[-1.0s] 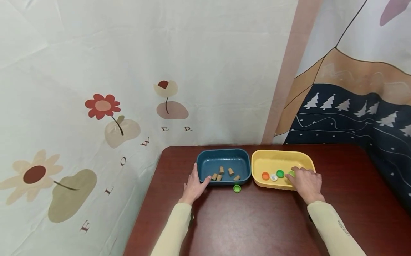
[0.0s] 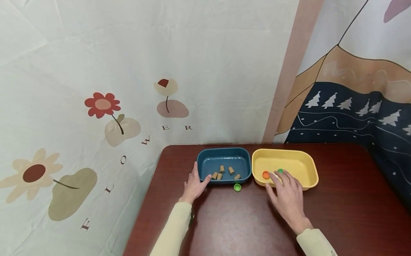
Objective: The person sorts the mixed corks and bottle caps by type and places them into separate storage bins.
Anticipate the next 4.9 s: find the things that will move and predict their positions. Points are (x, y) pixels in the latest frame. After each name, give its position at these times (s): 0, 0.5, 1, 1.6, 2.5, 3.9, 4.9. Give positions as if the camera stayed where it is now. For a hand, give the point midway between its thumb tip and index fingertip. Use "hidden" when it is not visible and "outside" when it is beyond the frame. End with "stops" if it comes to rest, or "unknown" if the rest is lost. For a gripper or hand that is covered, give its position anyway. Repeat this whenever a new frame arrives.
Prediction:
green bottle cap: (238, 187) (238, 187) (238, 187) (238, 187) hidden (247, 202) (264, 193)
right hand: (263, 180) (245, 191) (234, 194) (231, 195) (232, 199) (242, 202) (257, 193)

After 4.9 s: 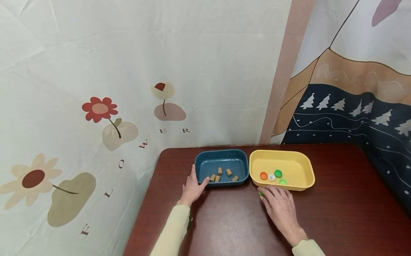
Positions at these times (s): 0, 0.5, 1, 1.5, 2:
green bottle cap: (261, 193) (277, 184) (288, 174) (290, 168) (288, 169)
right hand: (255, 194) (270, 185) (281, 175) (283, 169) (281, 170)

